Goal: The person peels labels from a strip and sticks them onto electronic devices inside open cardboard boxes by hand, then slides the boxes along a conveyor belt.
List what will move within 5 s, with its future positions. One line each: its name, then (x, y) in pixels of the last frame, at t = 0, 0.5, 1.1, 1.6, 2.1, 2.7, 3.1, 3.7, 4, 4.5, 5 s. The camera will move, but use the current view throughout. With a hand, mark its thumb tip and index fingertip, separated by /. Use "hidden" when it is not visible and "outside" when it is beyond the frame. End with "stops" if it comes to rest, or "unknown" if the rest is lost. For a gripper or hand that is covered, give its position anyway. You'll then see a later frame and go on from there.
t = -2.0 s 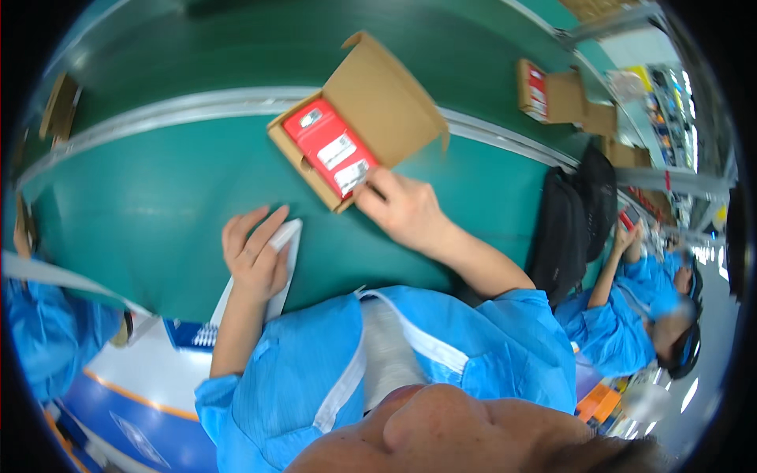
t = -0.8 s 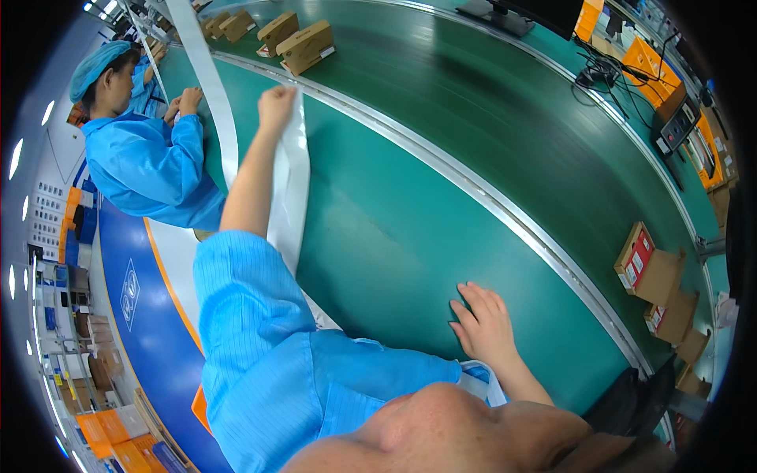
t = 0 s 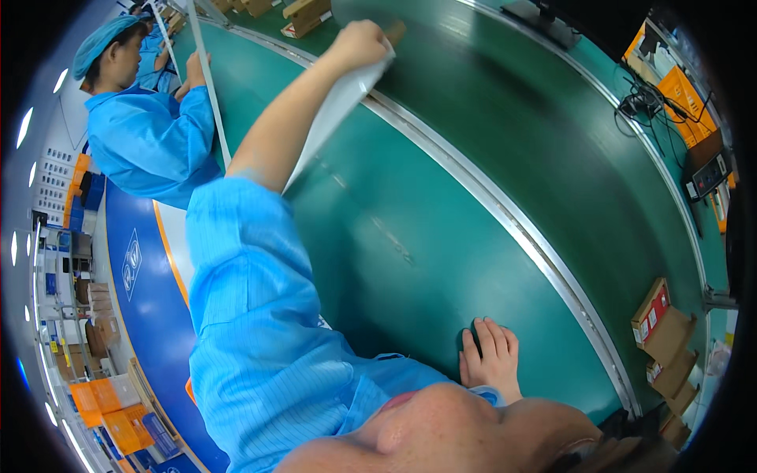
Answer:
white label backing strip: (337, 109) (411, 276) (418, 357) (452, 351) (448, 359) (438, 355) (437, 340) (468, 348) (467, 346) (475, 335) (406, 302)
open cardboard box with red device: (388, 38) (501, 258) (526, 323) (526, 323) (526, 323) (526, 323) (526, 323) (524, 312) (522, 310) (522, 305) (642, 284)
left hand: (383, 46)/(377, 45) (466, 212)/(478, 206) (478, 340)/(480, 335) (478, 328)/(478, 324) (474, 346)/(476, 340) (468, 340)/(465, 329) (458, 322)/(457, 317) (464, 348)/(457, 347) (460, 347)/(452, 346) (468, 335)/(474, 332) (435, 263)/(443, 258)
right hand: (466, 351)/(467, 335) (444, 318)/(474, 280) (472, 335)/(478, 318) (497, 332)/(501, 329) (480, 348)/(489, 341) (478, 341)/(483, 336) (467, 382)/(468, 379) (519, 312)/(524, 314) (518, 310)/(522, 311) (515, 336)/(525, 325) (614, 320)/(626, 312)

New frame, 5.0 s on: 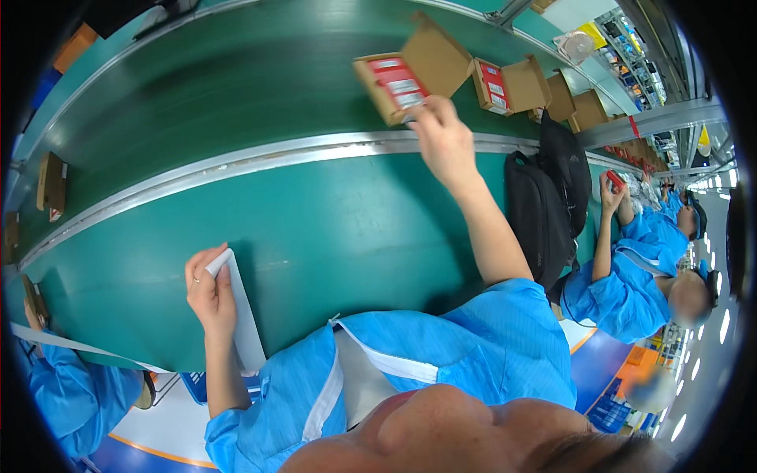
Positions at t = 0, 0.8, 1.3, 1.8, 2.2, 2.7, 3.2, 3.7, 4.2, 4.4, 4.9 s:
white label backing strip: (241, 310) (93, 253) (90, 221) (211, 329) (221, 333) (257, 341) (255, 333) (254, 333) (273, 267) stops
open cardboard box with red device: (408, 77) (467, 78) stops
open cardboard box with red device: (51, 183) (54, 180) (69, 170) (226, 210) (257, 200) (264, 211) (264, 211) (264, 211) (270, 207) stops
left hand: (225, 265)/(225, 255) (57, 213)/(59, 211) (64, 185)/(65, 183) (187, 264)/(197, 248) (213, 288)/(224, 279) (270, 296)/(266, 290) (267, 290)/(260, 284) (271, 296)/(255, 285) (277, 269)/(271, 267) (278, 272)/(273, 270) (276, 273)/(268, 279)
right hand: (414, 127)/(414, 110) (353, 218)/(342, 197) (350, 223)/(337, 203) (268, 292)/(236, 268) (307, 284)/(283, 260) (270, 296)/(262, 285) (273, 286)/(269, 276) (276, 286)/(271, 283) (267, 194)/(265, 189) (281, 193)/(283, 193) (277, 207)/(282, 206)

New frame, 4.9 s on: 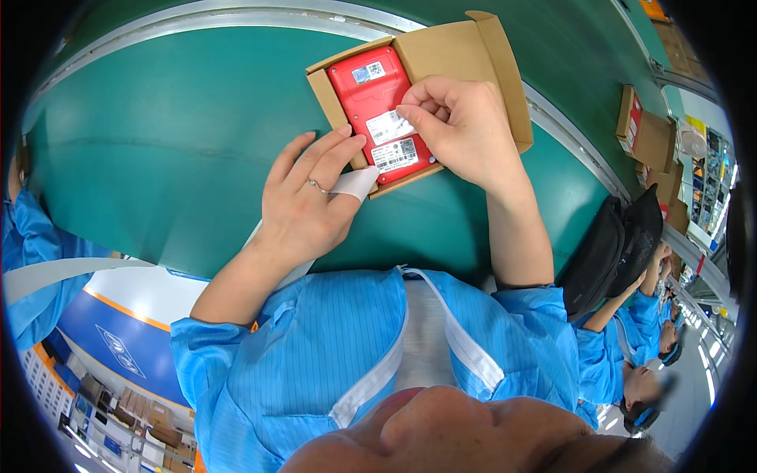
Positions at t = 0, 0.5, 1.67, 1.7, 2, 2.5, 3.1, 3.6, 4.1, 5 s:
white label backing strip: (356, 184) (358, 174) (297, 256) (298, 259) (250, 229) (100, 115) (81, 66) (155, 178) (296, 251) (339, 275)
open cardboard box with red device: hidden hidden hidden hidden hidden hidden hidden (253, 15) (423, 114) (442, 135)
left hand: (354, 188)/(342, 192) (348, 185)/(355, 175) (330, 202)/(325, 186) (331, 210)/(331, 195) (273, 124)/(266, 119) (76, 56)/(76, 65) unknown
right hand: (401, 107)/(407, 109) (405, 121)/(409, 109) (308, 223)/(314, 198) (309, 226)/(314, 205) (353, 193)/(348, 185) (370, 195)/(369, 193) (361, 225)/(364, 215) (354, 231)/(354, 225) (363, 221)/(360, 177) (393, 222)/(398, 217)

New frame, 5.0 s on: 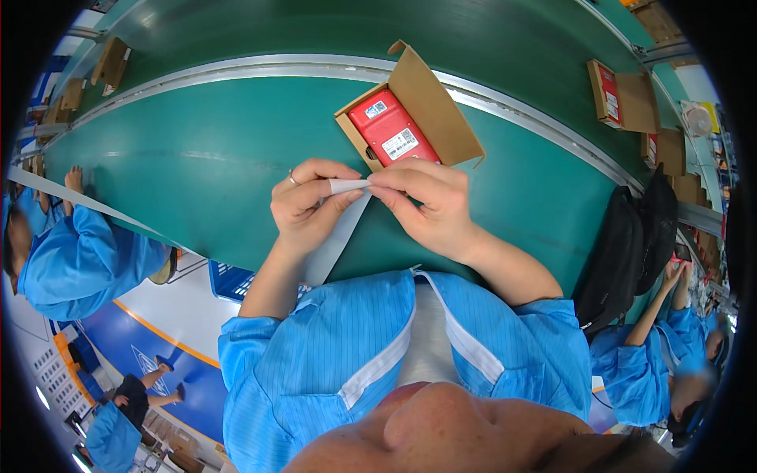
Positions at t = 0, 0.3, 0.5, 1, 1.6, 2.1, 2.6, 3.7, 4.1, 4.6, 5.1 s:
white label backing strip: (337, 231) (339, 231) (340, 230) (383, 184) (385, 187) (390, 188) (364, 214) (344, 252) (354, 249) (345, 251) (342, 245)
left hand: (361, 193)/(356, 183) (362, 192)/(355, 183) (364, 193)/(355, 181) (374, 189)/(383, 177) (378, 196)/(379, 187) (374, 197)/(383, 188) (365, 195)/(374, 182) (390, 207)/(393, 198) (394, 208)/(401, 198) (385, 213)/(393, 204) (377, 206)/(377, 197)
right hand: (376, 188)/(376, 180) (375, 188)/(376, 178) (377, 185)/(379, 178) (391, 141)/(393, 138) (404, 133)/(410, 131) (413, 139)/(418, 132) (425, 198)/(441, 178) (394, 209)/(395, 209) (399, 203)/(404, 197) (397, 204)/(403, 195) (394, 203)/(395, 197)

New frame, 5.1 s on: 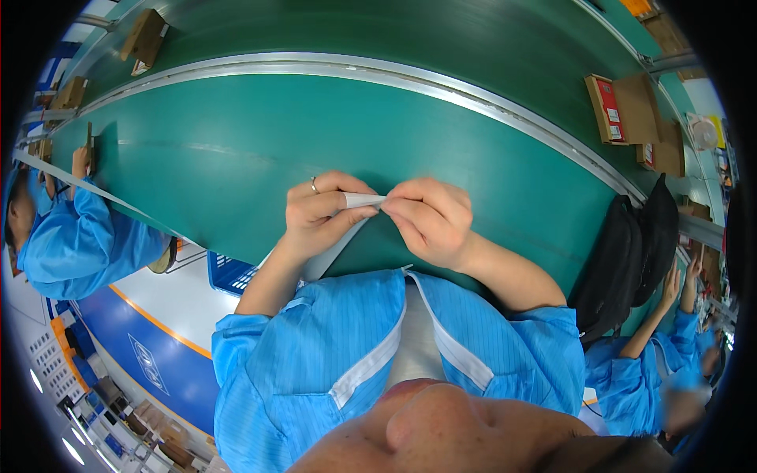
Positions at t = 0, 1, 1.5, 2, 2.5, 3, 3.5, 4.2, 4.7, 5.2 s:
white label backing strip: (335, 246) (163, 91) (185, 121) (234, 181) (322, 252) (337, 246) (390, 227) (389, 228) (390, 225) (389, 222)
open cardboard box with red device: (144, 40) (170, 23) (202, 47) (311, 120) (405, 172) (405, 172) (413, 170) stops
left hand: (372, 210)/(372, 200) (153, 37)/(151, 39) (185, 64)/(185, 65) (235, 146)/(238, 143) (341, 200)/(347, 192) (362, 220)/(365, 213) (383, 233)/(385, 225) (383, 232)/(375, 232) (382, 230)/(385, 223) (383, 223)/(389, 215)
right hand: (388, 207)/(389, 201) (371, 209)/(371, 165) (343, 193)/(341, 160) (292, 202)/(293, 148) (368, 204)/(364, 181) (388, 232)/(385, 234) (417, 177)/(420, 173) (416, 180)/(420, 177) (415, 179)/(419, 177) (419, 241)/(423, 232)

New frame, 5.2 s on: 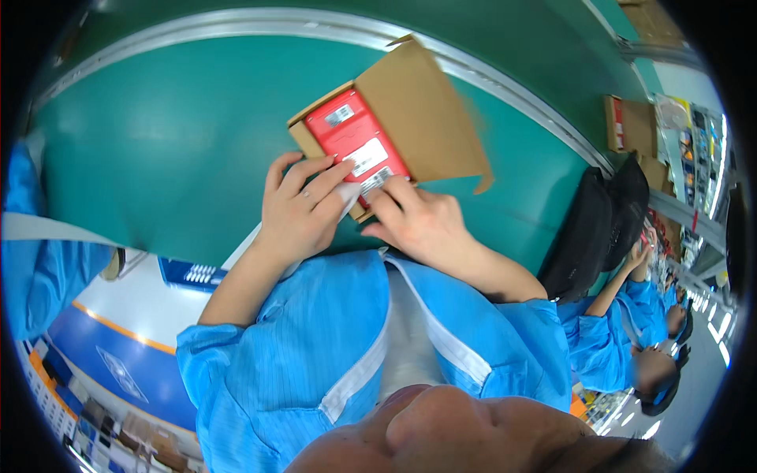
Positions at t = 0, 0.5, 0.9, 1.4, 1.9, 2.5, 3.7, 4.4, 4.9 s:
white label backing strip: (347, 195) (273, 217) (279, 259) (292, 243) (295, 242) (209, 197) (100, 82) (223, 226) (256, 225)
open cardboard box with red device: (378, 130) (607, 66) (626, 81) stops
open cardboard box with red device: hidden hidden hidden hidden hidden hidden hidden (307, 95) (319, 112)
left hand: (339, 197)/(347, 188) (273, 167)/(271, 168) (344, 203)/(345, 196) (332, 193)/(330, 181) (328, 188)/(334, 179) (205, 101)/(178, 129) (115, 6)/(110, 16) (237, 170)/(241, 165) (268, 194)/(271, 185)
right hand: (382, 213)/(388, 204) (541, 88)/(563, 79) (339, 211)/(338, 191) (346, 185)/(341, 173) (349, 183)/(353, 177) (361, 142)/(364, 124) (332, 173)/(326, 118) (318, 195)/(312, 152) (311, 221)/(314, 217)

